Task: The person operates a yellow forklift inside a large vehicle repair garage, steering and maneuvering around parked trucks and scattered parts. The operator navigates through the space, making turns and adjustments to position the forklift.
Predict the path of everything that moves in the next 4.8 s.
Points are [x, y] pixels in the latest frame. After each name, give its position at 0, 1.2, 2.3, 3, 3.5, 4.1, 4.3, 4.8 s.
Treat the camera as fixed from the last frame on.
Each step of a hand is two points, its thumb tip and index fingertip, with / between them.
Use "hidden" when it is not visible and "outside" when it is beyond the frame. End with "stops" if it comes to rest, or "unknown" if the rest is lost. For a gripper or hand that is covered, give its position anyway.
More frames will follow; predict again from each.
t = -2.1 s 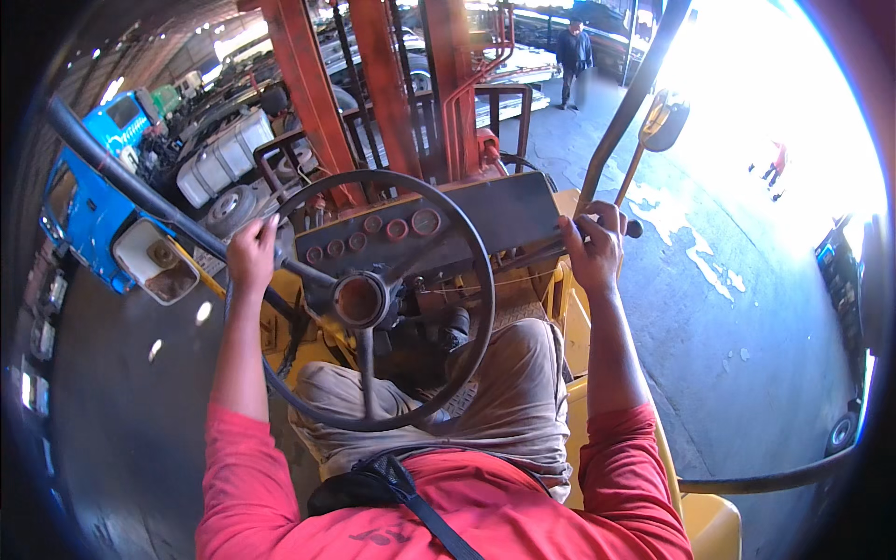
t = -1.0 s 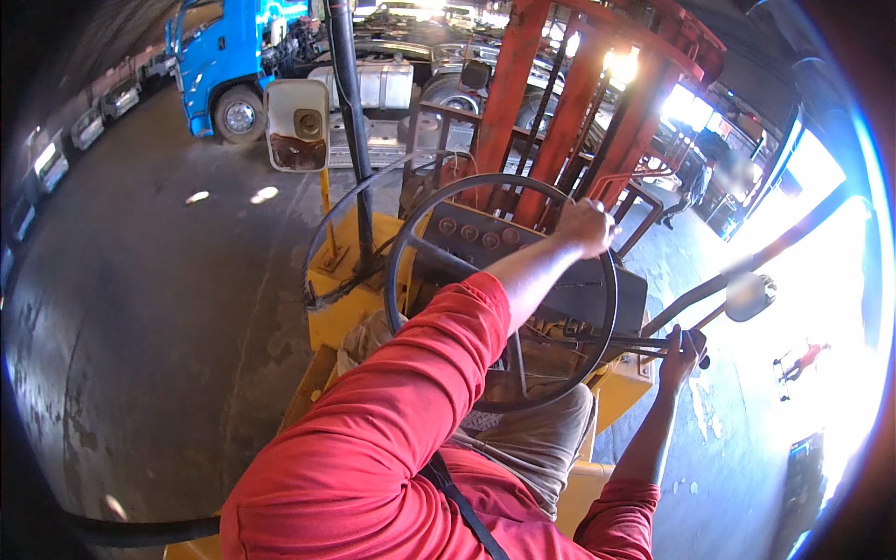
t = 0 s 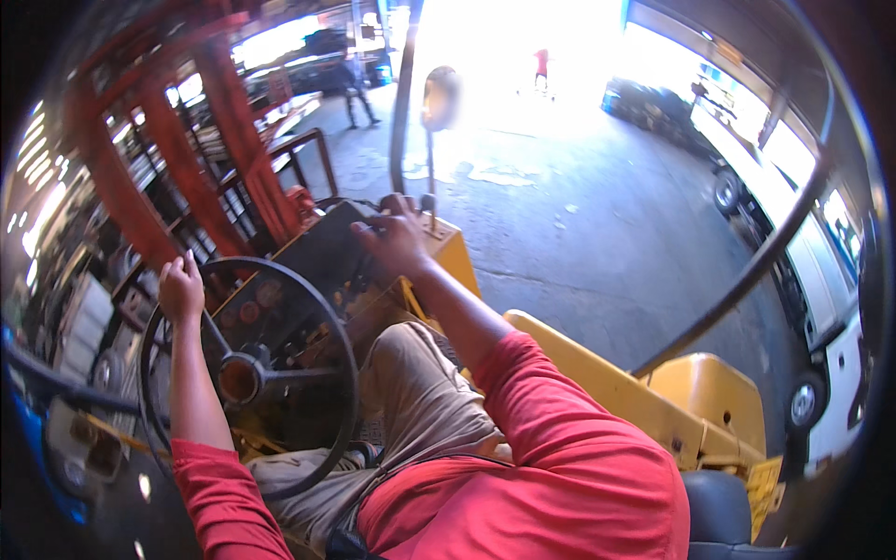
black steering wheel: [241, 378] [243, 377] [230, 398] [216, 418] [216, 418] [218, 411] [211, 416] [216, 410]
black-knobbed control lever: [361, 241] [355, 243] [349, 264] [309, 327] [309, 327] [359, 294] [358, 289] [368, 288]
yellow forklift with red mast: [308, 329] [368, 354] [285, 355] [270, 383] [270, 383] [254, 389] [249, 386] [260, 378]
left hand: [188, 251]/[184, 263] [284, 464]/[281, 484] [300, 480]/[288, 490] outside/[328, 556] [390, 556]/[371, 531] [262, 485]/[251, 490] [240, 483]/[237, 490] [220, 457]/[206, 460]
right hand: [356, 229]/[366, 218] [343, 236]/[355, 235] [343, 251]/[355, 240] outside outside [347, 274]/[363, 264] [349, 261]/[363, 252] [365, 255]/[384, 240]

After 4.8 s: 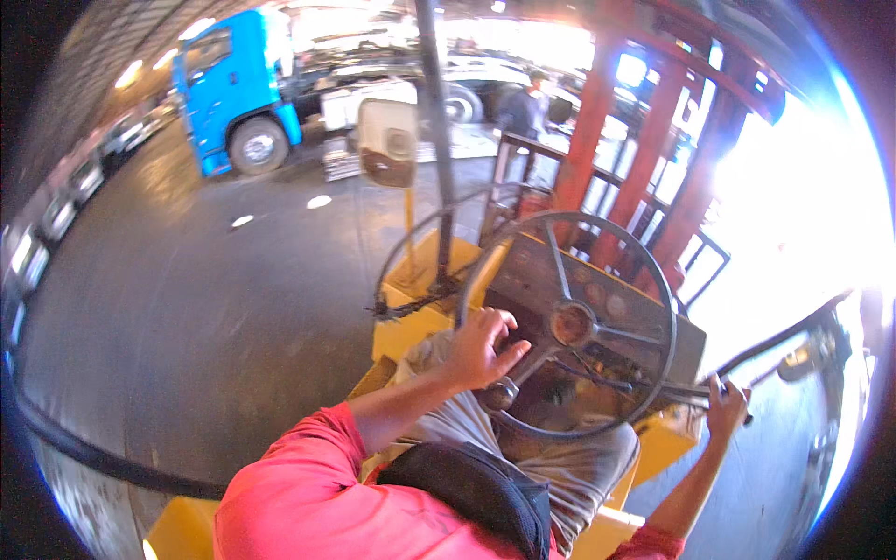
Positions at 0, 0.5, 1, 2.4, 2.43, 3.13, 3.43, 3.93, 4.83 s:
black steering wheel: [571, 325] [570, 323] [566, 328] [468, 312] [469, 312] [462, 302] [422, 277] [439, 282] [372, 214]
black-knobbed control lever: [689, 393] [681, 381] [682, 391] [641, 422] [642, 424] [650, 426] [635, 384] [610, 414] [519, 383]
yellow forklift with red mast: [567, 329] [586, 341] [585, 338] [509, 326] [513, 322] [500, 318] [522, 324] [532, 365] [445, 280]
left hand: [523, 342]/[509, 327] [504, 426]/[490, 415] [503, 429]/[481, 417] [435, 453]/[417, 428] [436, 452]/[417, 428] [427, 445]/[404, 419] [392, 413]/[371, 389] [372, 387]/[355, 368] [311, 308]/[302, 291]
right hand: [713, 379]/[724, 384] [699, 369]/[704, 375] [703, 377]/[703, 387] [682, 414]/[689, 420] [683, 413]/[690, 419] [692, 416]/[698, 421] [650, 391]/[661, 392] [636, 396]/[649, 406] [560, 380]/[570, 395]

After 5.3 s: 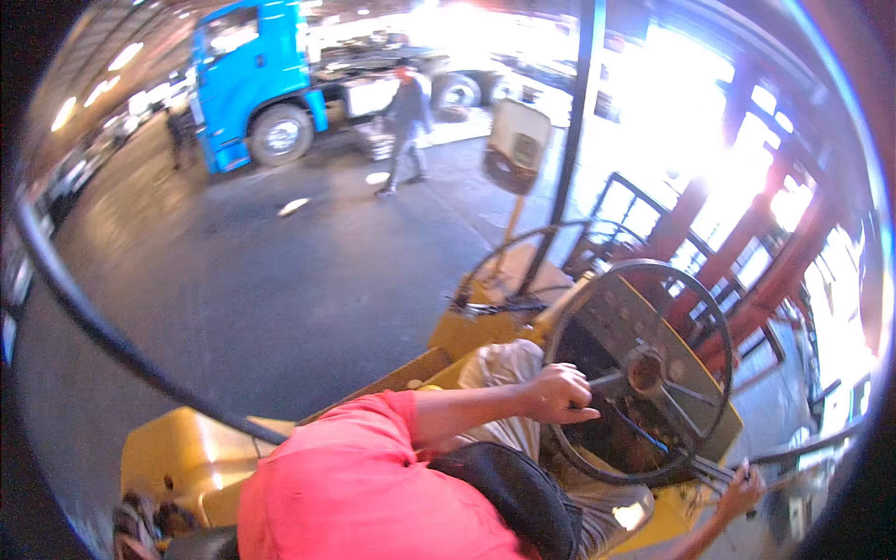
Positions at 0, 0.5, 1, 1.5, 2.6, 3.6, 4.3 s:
black steering wheel: [644, 371] [644, 376] [603, 344] [603, 320] [621, 270] [611, 258] [604, 251]
black-knobbed control lever: [714, 472] [717, 479] [720, 460] [716, 475] [691, 426] [696, 443] [694, 448]
yellow forklift with red mast: [616, 378] [585, 369] [660, 407] [644, 456] [629, 299] [616, 289] [594, 297]
left hand: [592, 417]/[563, 405] [601, 364]/[577, 365] [575, 274]/[570, 274] [688, 237]/[667, 235] [539, 312]/[527, 291] [580, 229]/[561, 231] [575, 226]/[557, 231]
right hand: [747, 464]/[751, 468] [752, 466]/[752, 480] [738, 468]/[739, 475] [729, 468]/[735, 474] [724, 426]/[722, 442] [730, 437]/[727, 454] [735, 445]/[737, 460]

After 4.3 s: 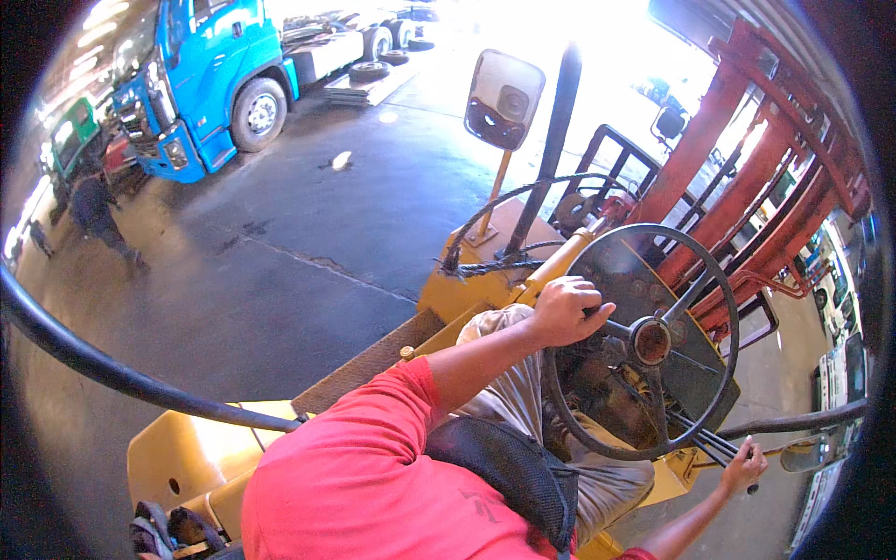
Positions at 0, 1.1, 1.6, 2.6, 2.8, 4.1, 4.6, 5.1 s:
black steering wheel: [650, 342] [635, 340] [619, 326] [521, 308] [470, 349] [318, 278] [316, 282] [405, 306]
black-knobbed control lever: [714, 444] [715, 432] [713, 447] [639, 492] [607, 547] [580, 511] [566, 530] [589, 525]
yellow forklift with red mast: [616, 350] [687, 390] [668, 417] [585, 412] [488, 405] [378, 303] [361, 293] [434, 326]
left hand: [611, 309]/[586, 313] [575, 302]/[561, 305] [555, 274]/[533, 279] [418, 239]/[424, 239] [373, 255]/[354, 258] [301, 233]/[291, 242] [306, 234]/[294, 242] [420, 141]/[420, 150]
right hand: [749, 440]/[751, 446] [740, 425]/[740, 434] [734, 437]/[735, 447] [680, 485]/[683, 498] [660, 553]/outside [641, 537]/[649, 544] [627, 545]/[637, 553] [654, 540]/[656, 543]

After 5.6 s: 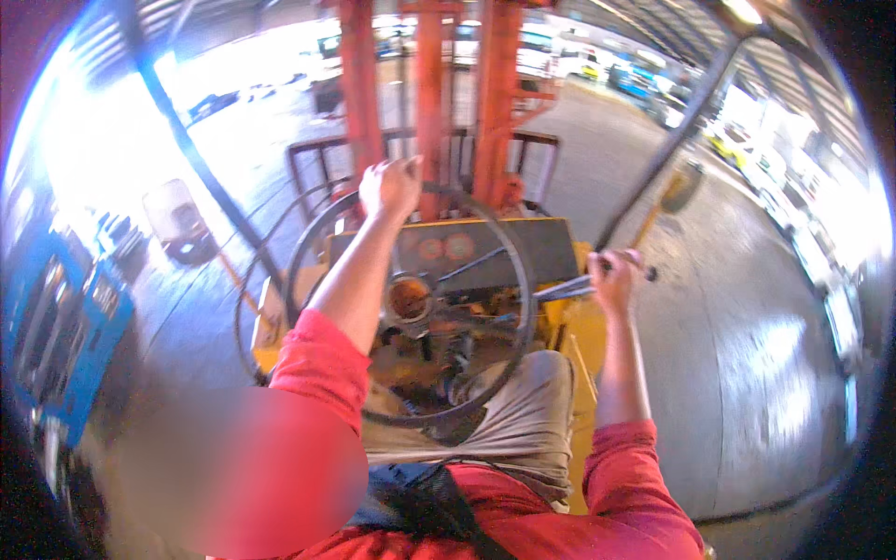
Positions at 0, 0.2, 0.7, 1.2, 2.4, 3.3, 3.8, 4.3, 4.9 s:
black steering wheel: [409, 298] [412, 300] [401, 344] [394, 400] [422, 459] [408, 427] [439, 404] [450, 406] [460, 405]
black-knobbed control lever: [571, 286] [569, 285] [571, 329] [586, 377] [602, 407] [606, 400] [623, 375] [625, 377] [634, 376]
yellow forklift with red mast: [448, 287] [469, 280] [466, 329] [469, 395] [540, 470] [417, 417] [417, 409] [425, 412] [432, 408]
left hand: [419, 159]/[407, 168] [476, 176]/[457, 186] [503, 447]/[486, 435] [324, 455]/[315, 469] [535, 477]/[516, 478] [535, 519]/[526, 513] [569, 490]/[555, 483] [574, 488]/[558, 483] [581, 487]/[568, 479]
right hand: [591, 253]/[596, 259] [588, 257]/[596, 262] [596, 300]/[607, 307] [615, 347]/[624, 353] [612, 385]/[621, 386] [641, 374]/[647, 372] [658, 347]/[666, 339] [659, 348]/[665, 345] [664, 352]/[670, 347]

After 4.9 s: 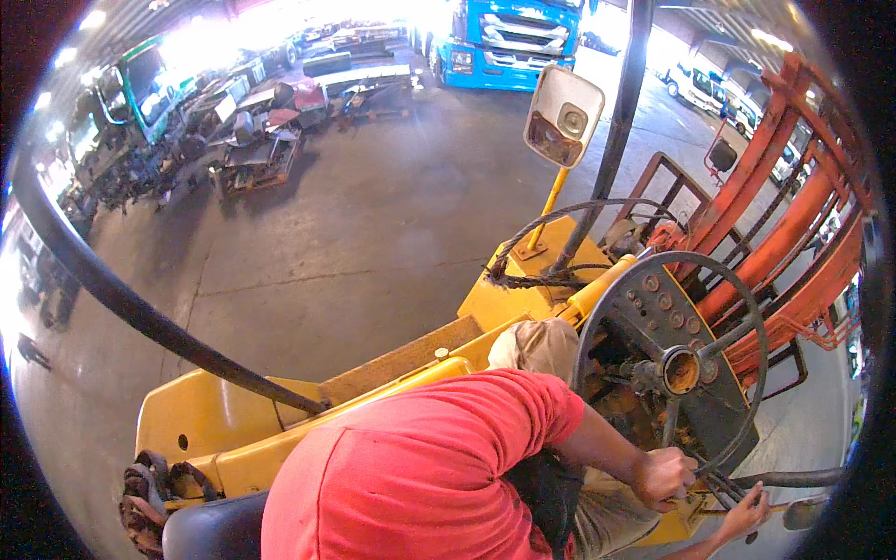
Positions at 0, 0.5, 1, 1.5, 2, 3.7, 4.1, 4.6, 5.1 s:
black steering wheel: [679, 370] [675, 370] [673, 381] [666, 394] [647, 412] [645, 432] [630, 419] [621, 342] [618, 375]
black-knobbed control lever: [728, 489] [724, 489] [721, 502] [716, 519] [705, 555] [698, 559] [709, 557] outside [707, 542]
yellow forklift with red mast: [637, 367] [638, 363] [635, 371] [634, 386] [651, 426] [672, 472] [645, 529] [630, 511] [664, 464]
left hand: [664, 508]/[665, 493] [663, 509]/[663, 493] [652, 522]/[652, 506] [641, 538]/[646, 524] outside outside [750, 470]/[743, 455] [755, 290]/[740, 270] [759, 344]/[751, 325]
right hand: [759, 485]/[759, 492] [756, 487]/[760, 493] [754, 498]/[754, 505] [751, 513]/[752, 521] [740, 554]/outside [729, 559]/outside [728, 552]/outside [731, 552]/outside [722, 546]/[724, 548]

